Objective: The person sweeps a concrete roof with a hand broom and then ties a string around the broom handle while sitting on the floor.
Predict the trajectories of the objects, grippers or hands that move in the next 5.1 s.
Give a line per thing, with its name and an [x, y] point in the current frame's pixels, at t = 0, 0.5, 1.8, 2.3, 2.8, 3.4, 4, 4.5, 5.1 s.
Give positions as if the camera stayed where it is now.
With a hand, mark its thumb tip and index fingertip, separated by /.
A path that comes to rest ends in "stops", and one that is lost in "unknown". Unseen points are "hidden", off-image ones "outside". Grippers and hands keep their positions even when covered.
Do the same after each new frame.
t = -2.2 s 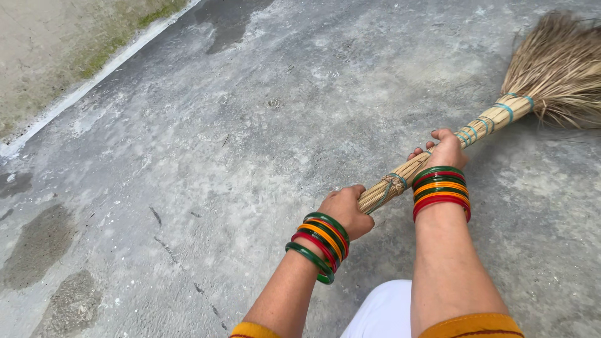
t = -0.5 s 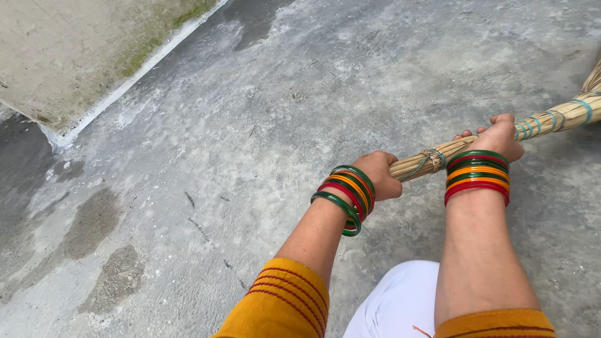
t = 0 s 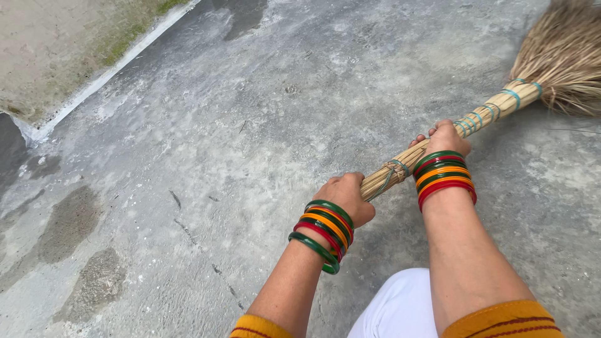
straw hand broom: [498, 106] [332, 95] [550, 120] [437, 99] [314, 102] [527, 49] [558, 115] [457, 101] [305, 89]
left hand: [357, 208]/[362, 192] [318, 245]/[305, 231] [391, 189]/[396, 175] [340, 215]/[338, 197] [289, 246]/[282, 230] [374, 195]/[379, 171] [407, 202]/[414, 184] [365, 223]/[362, 206] [296, 236]/[289, 224]
right hand: [442, 127]/[439, 130] [310, 130]/[315, 136] [513, 114]/[501, 128] [399, 112]/[398, 125] [287, 144]/[295, 151] [460, 77]/[470, 85] [509, 115]/[507, 121] [407, 121]/[413, 128] [293, 115]/[293, 121]

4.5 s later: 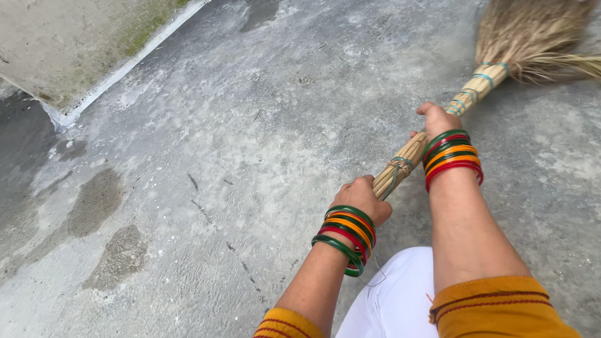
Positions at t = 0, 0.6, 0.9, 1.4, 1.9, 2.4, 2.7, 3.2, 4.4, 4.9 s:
straw hand broom: [474, 90] [321, 74] [429, 43] [586, 108] [527, 108] [412, 99] [336, 90] [455, 71] [393, 92] [347, 75]
left hand: [375, 208]/[374, 193] [308, 217]/[301, 206] [352, 204]/[348, 181] [420, 203]/[433, 185] [379, 211]/[387, 193] [333, 224]/[332, 202] [305, 235]/[301, 221] [354, 213]/[357, 193] [325, 213]/[327, 201] [336, 227]/[328, 210]
right hand: [422, 111]/[428, 119] [309, 99]/[309, 107] [397, 72]/[394, 79] [537, 108]/[535, 119] [473, 120]/[468, 127] [375, 117]/[381, 124] [314, 113]/[320, 114] [421, 81]/[423, 91] [361, 101]/[376, 109] [333, 93]/[336, 97]

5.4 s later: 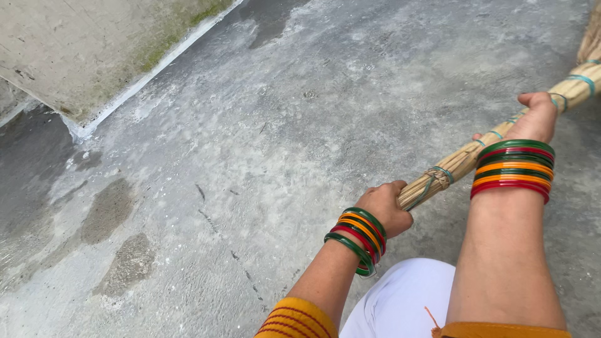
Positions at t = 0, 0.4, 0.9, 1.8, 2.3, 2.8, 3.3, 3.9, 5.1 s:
straw hand broom: [563, 97] [549, 131] [427, 110] [534, 111] [557, 147] [486, 126] [338, 128] [410, 88] [416, 124]
left hand: [396, 217]/[407, 202] [391, 227]/[399, 215] [339, 237]/[342, 220] [379, 241]/[388, 216] [392, 233]/[405, 210] [358, 240]/[365, 219] [310, 273]/[305, 255] [333, 244]/[330, 223] [310, 252]/[317, 235]
right hand: [523, 92]/[522, 109] [499, 126]/[498, 138] [389, 117]/[398, 127] [493, 109]/[505, 128] [539, 128]/[548, 150] [437, 122]/[450, 138] [312, 144]/[324, 145] [382, 105]/[389, 111] [395, 133]/[396, 151]

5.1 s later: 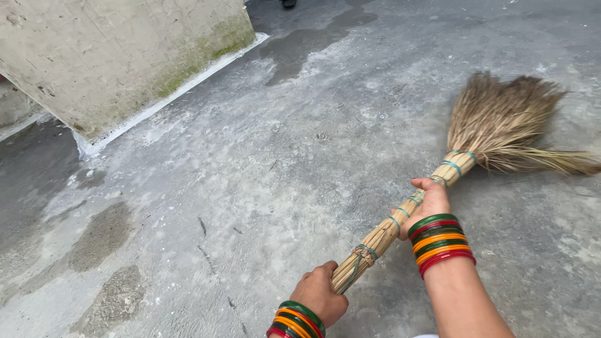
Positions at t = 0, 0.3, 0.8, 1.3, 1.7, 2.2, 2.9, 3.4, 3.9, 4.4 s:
straw hand broom: [442, 177] [367, 166] [484, 114] [579, 217] [514, 162] [391, 154] [573, 178] [561, 202] [429, 151] [390, 111]
left hand: [332, 299]/[338, 281] [323, 312]/[318, 285] [365, 261]/[367, 239] [424, 239]/[435, 229] [397, 260]/[400, 241] [333, 286]/[332, 269] [408, 235]/[418, 221] [405, 240]/[404, 228] [386, 272]/[384, 261] [366, 275]/[360, 260]
right hand: [420, 183]/[418, 199] [356, 176]/[353, 186] [404, 164]/[413, 169] [511, 201]/[512, 209] [443, 188]/[447, 196] [348, 197]/[353, 202] [498, 175]/[509, 181] [480, 200]/[483, 207] [392, 197]/[395, 202] [354, 181]/[361, 179]

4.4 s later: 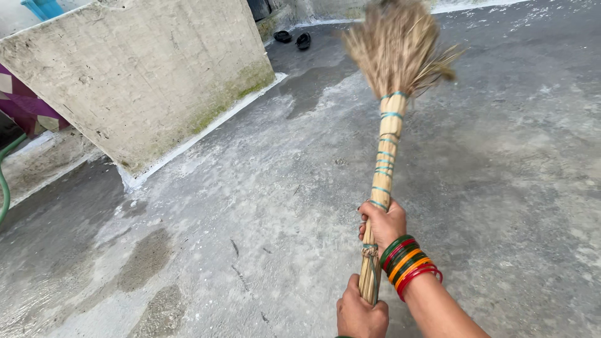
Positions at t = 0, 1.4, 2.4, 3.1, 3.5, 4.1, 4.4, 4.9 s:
straw hand broom: [388, 141] [422, 181] [563, 198] [556, 196] [400, 175] [510, 131] [562, 237] [566, 215]
left hand: [374, 304]/[368, 289] [396, 318]/[385, 300] [449, 274]/[451, 247] [442, 307]/[441, 292] [405, 316]/[392, 298] [438, 292]/[415, 288] [462, 281]/[439, 272] [438, 288]/[422, 279]
right hand: [358, 209]/[365, 207] [391, 228]/[393, 232] [525, 191]/[552, 200] [486, 214]/[489, 230] [377, 221]/[384, 229] [435, 191]/[447, 193] [533, 219]/[547, 232] [483, 228]/[490, 235]

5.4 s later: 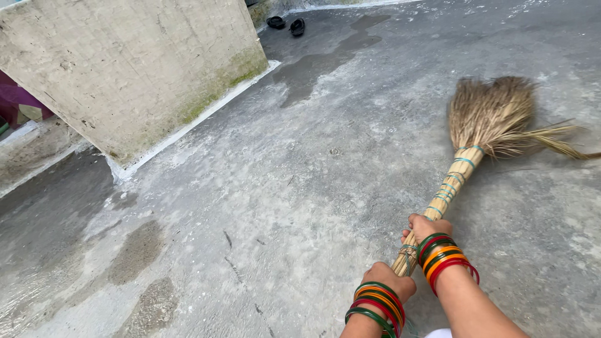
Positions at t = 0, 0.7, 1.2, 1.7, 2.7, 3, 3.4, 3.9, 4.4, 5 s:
straw hand broom: [456, 176] [372, 150] [572, 187] [574, 206] [398, 138] [572, 144] [590, 214] [496, 175] [377, 167] [561, 175]
left hand: [405, 286]/[389, 283] [387, 267]/[382, 277] [482, 248]/[463, 238] [479, 255]/[463, 245] [399, 265]/[392, 272] [447, 253]/[436, 244] [469, 254]/[455, 241] [416, 271]/[400, 260] [356, 289]/[349, 285] [433, 245]/[431, 233]
right hand: [412, 219]/[412, 224] [350, 203]/[357, 207] [534, 177]/[563, 185] [537, 206]/[550, 219] [372, 194]/[383, 194] [488, 176]/[507, 181] [533, 210]/[546, 221] [441, 206]/[442, 212] [350, 213]/[354, 217] [502, 173]/[523, 179]

